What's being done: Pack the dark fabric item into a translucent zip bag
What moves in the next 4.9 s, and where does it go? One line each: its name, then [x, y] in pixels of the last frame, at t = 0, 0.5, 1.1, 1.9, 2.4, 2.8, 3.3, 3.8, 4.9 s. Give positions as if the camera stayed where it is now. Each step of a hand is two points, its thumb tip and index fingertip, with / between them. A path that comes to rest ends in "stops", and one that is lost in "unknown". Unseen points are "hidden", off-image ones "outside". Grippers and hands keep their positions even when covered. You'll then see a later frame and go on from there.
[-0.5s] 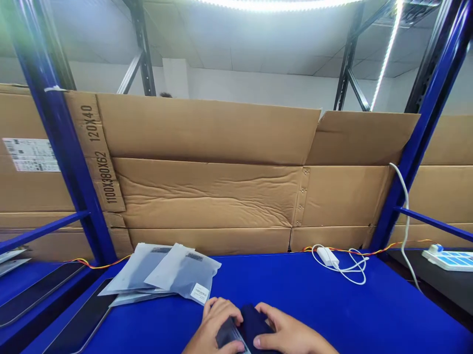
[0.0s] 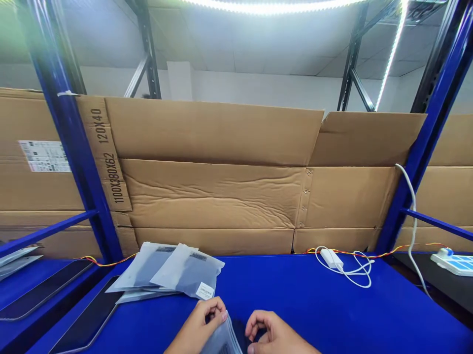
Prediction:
translucent zip bag with white label: [223, 340] [222, 333] [240, 336] [266, 326] [279, 317] [297, 267] stops
left hand: [229, 310]/[223, 322] [223, 295]/[219, 305] [240, 324]/[237, 332] [228, 331]/[224, 340] [228, 322]/[228, 330] [227, 322]/[226, 330] [233, 346]/[243, 320] [228, 343]/[241, 317] [202, 306]/[222, 293]

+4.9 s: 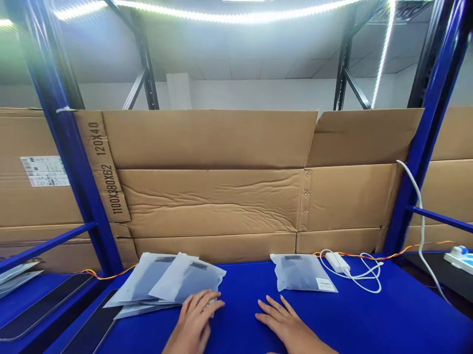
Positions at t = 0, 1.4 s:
translucent zip bag with white label: [189, 280] [243, 344]
left hand: [203, 319]/[223, 304] [239, 325]/[228, 339]
right hand: outside/[253, 316] outside

